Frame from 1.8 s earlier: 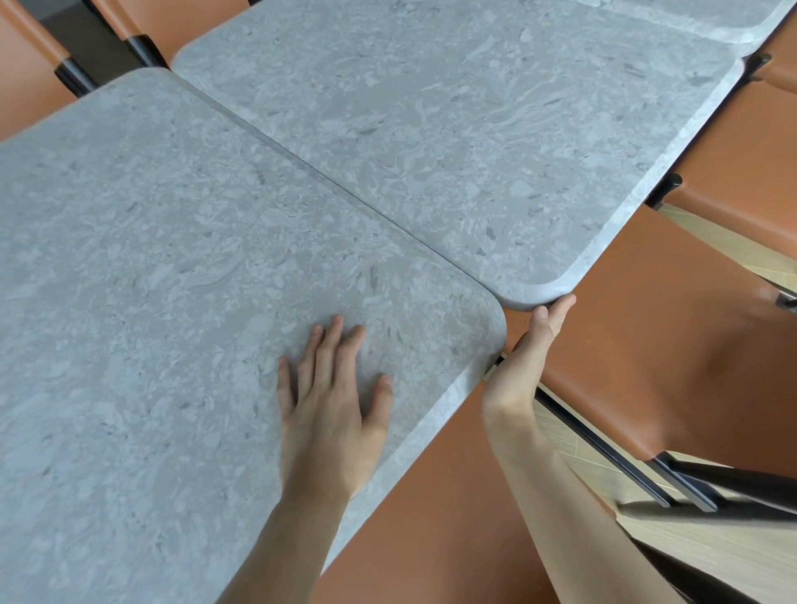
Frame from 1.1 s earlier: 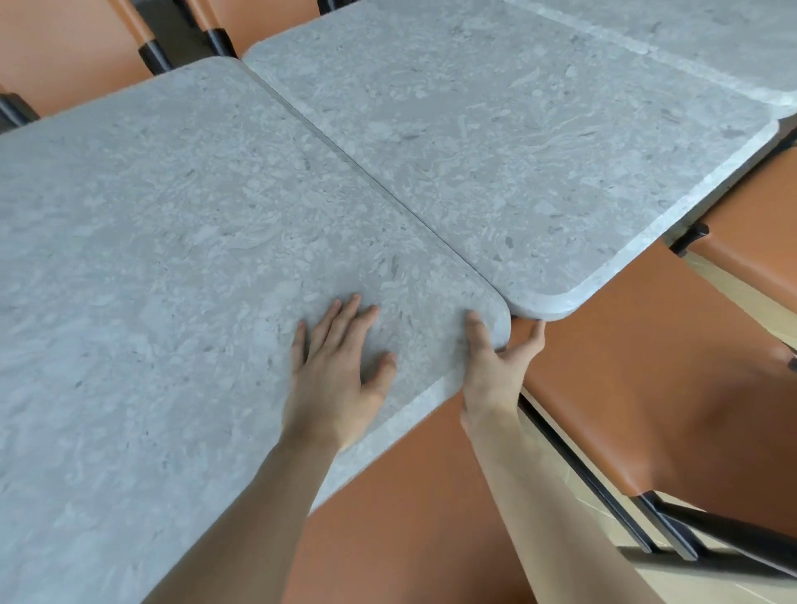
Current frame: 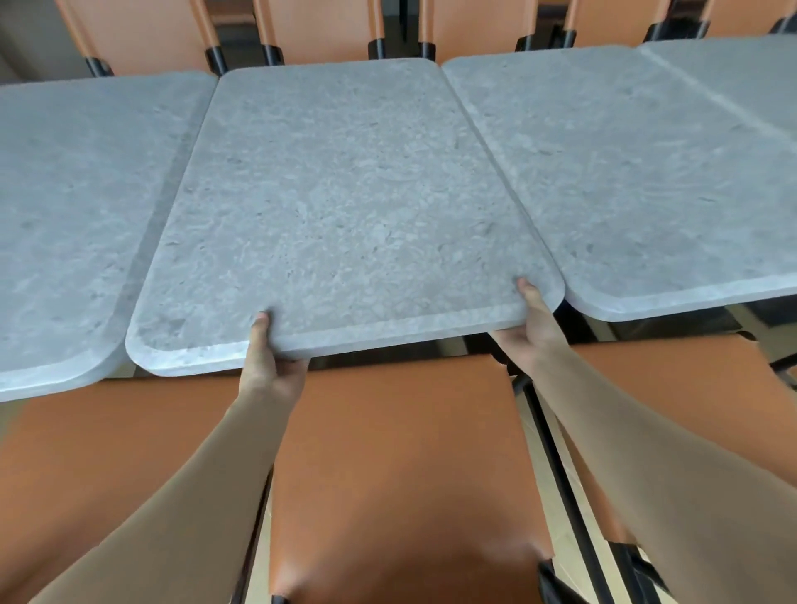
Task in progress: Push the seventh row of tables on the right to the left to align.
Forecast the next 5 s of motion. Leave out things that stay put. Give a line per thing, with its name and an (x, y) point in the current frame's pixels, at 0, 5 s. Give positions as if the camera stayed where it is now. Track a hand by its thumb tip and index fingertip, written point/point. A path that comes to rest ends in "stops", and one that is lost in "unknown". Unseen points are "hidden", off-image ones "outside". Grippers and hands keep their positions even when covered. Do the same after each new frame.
gray marble-top table: (342, 197) (330, 210)
left hand: (272, 305)/(279, 307) (362, 278)/(355, 245)
right hand: (509, 276)/(500, 275) (544, 273)/(613, 330)

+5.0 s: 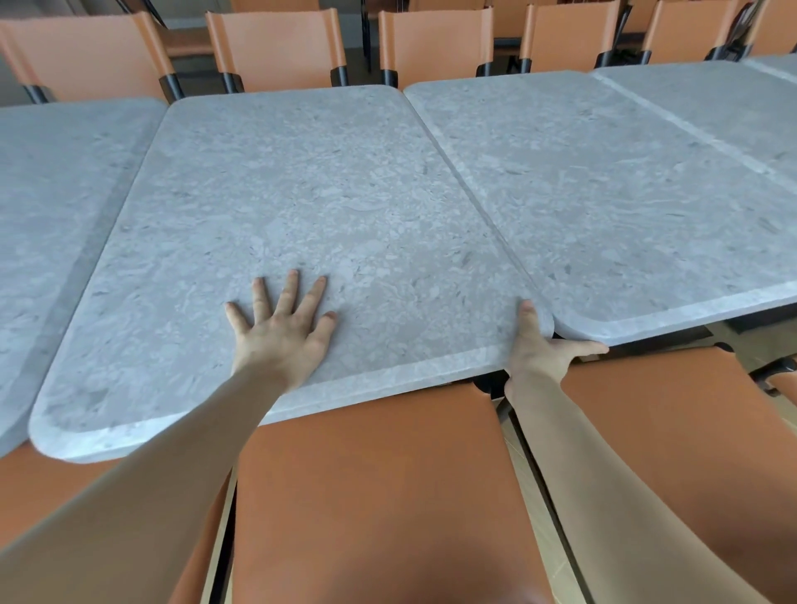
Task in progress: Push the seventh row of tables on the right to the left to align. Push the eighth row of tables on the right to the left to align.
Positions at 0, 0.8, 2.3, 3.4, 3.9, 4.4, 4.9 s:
gray marble-top table: (293, 234) (309, 213) stops
left hand: (328, 310)/(319, 272) (324, 325)/(313, 293) unknown
right hand: (528, 296)/(605, 353) (512, 307)/(595, 299) unknown

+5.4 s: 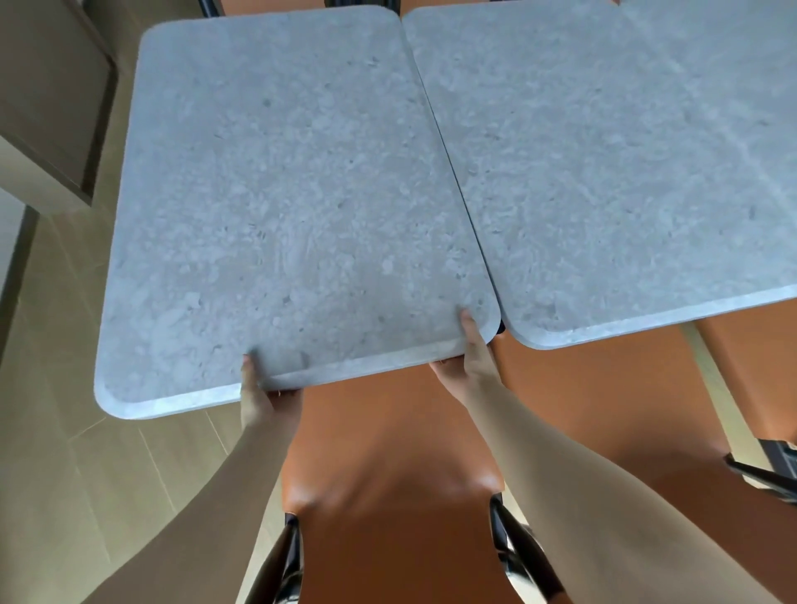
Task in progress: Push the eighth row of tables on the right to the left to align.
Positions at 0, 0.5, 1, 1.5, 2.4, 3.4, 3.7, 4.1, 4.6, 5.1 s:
gray marble-top table: (293, 205) (285, 217) (288, 223) (291, 224) (285, 226) (285, 226) (285, 226) (263, 183) (262, 171) (247, 159)
left hand: (259, 348)/(271, 346) (261, 351)/(272, 346) (262, 369)/(274, 361) (269, 361)/(284, 366) outside outside (40, 181)/(93, 158) (104, 167)/(157, 143) (110, 179)/(183, 182) (118, 181)/(177, 174)
right hand: (453, 308)/(443, 311) (454, 317)/(444, 317) (459, 329)/(445, 328) (457, 326)/(446, 335) (39, 467)/(132, 422) (82, 267)/(172, 257) (94, 233)/(171, 237) (84, 245)/(185, 238) (93, 250)/(179, 232) (99, 241)/(176, 218)

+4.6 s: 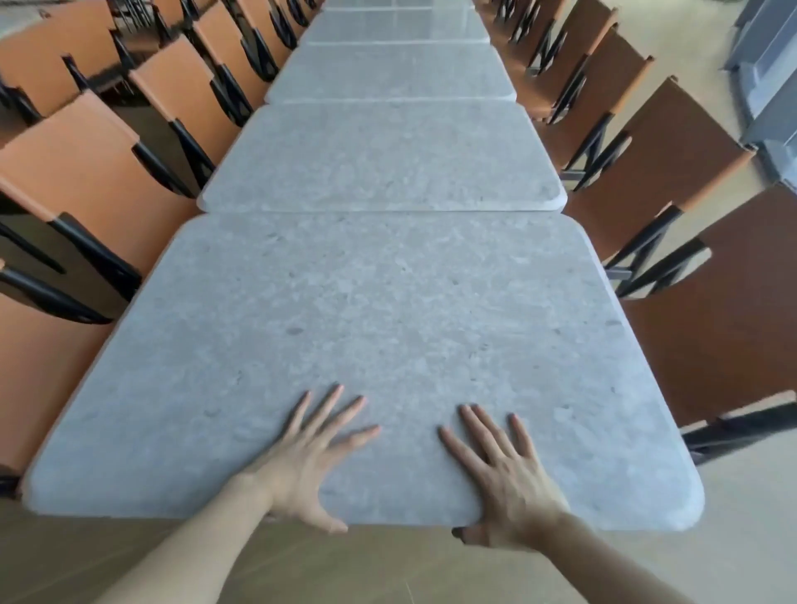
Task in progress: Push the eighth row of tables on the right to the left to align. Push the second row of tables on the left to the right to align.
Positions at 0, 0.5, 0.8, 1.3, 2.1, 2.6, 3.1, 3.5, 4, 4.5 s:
gray marble-top table: (380, 342) (378, 341) (377, 344) (368, 338) (316, 305) (316, 305) (316, 305) (316, 305) (316, 305) hidden
left hand: (342, 539)/(375, 428) (348, 524)/(381, 418) (348, 523)/(378, 418) (348, 521)/(377, 417) (185, 122)/(226, 125) outside outside outside unknown
right hand: (465, 553)/(448, 435) (457, 538)/(445, 422) (453, 538)/(445, 420) (449, 538)/(445, 414) (315, 105)/(312, 83) outside outside outside unknown

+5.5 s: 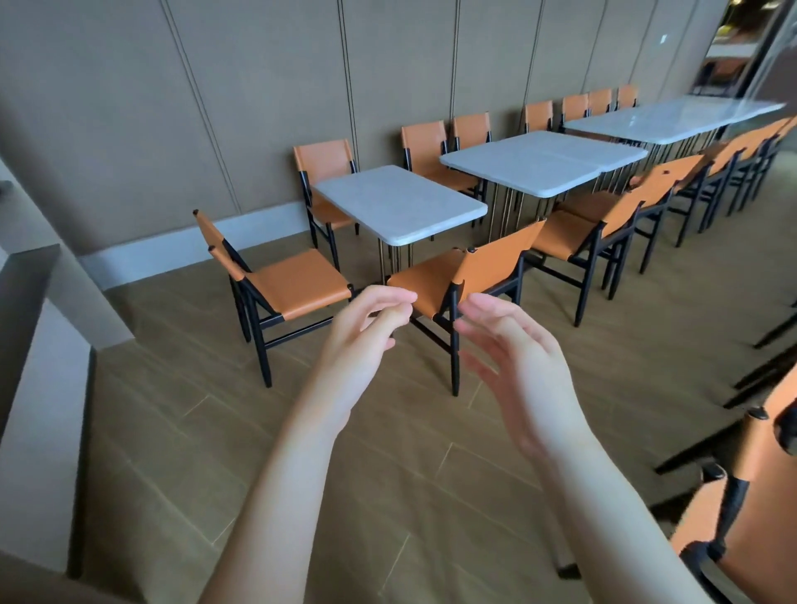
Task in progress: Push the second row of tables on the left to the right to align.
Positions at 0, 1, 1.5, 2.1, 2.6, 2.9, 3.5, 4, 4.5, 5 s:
left hand: (402, 304)/(421, 299) (418, 211)/(430, 210) (503, 154)/(513, 150) (580, 104)/(588, 97) (587, 76)/(593, 68) (607, 71)/(614, 64) (677, 68)/(682, 59) (733, 17)/(739, 5) (734, 3)/outside outside
right hand: (483, 316)/(464, 301) (473, 217)/(465, 205) (545, 149)/(534, 143) (607, 100)/(599, 95) (609, 80)/(604, 73) (628, 74)/(623, 65) (700, 61)/(694, 53) (754, 6)/outside outside outside

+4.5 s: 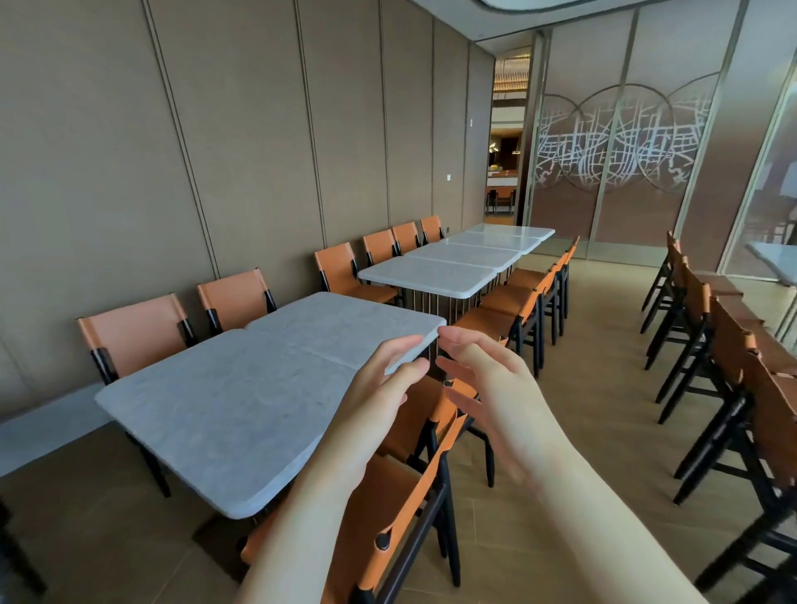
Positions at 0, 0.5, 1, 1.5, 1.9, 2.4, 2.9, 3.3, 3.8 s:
left hand: (432, 353)/(429, 329) (424, 271)/(419, 262) (412, 253)/(403, 247) (299, 291)/(303, 281) (185, 313)/(194, 306) (184, 326)/(192, 321) (230, 314)/(232, 313) (257, 314)/(260, 316) (258, 325)/(264, 328)
right hand: (453, 341)/(435, 321) (443, 264)/(429, 254) (416, 249)/(403, 243) (318, 280)/(305, 272) (232, 311)/(221, 304) (244, 326)/(235, 323) (280, 323)/(277, 321) (301, 327)/(302, 327) (289, 340)/(296, 342)

